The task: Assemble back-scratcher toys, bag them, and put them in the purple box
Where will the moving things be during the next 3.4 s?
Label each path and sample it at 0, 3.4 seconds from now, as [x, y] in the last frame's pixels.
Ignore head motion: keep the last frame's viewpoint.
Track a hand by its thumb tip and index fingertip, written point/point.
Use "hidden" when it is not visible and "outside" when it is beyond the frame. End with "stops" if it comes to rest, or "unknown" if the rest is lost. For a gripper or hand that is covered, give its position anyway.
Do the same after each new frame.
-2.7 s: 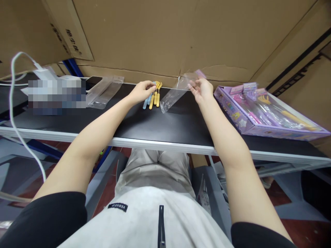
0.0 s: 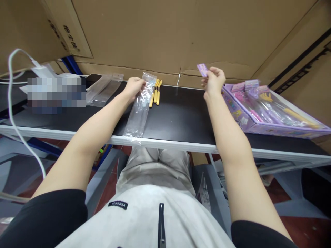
right hand: [208, 74]/[209, 70] [212, 92]/[212, 87]

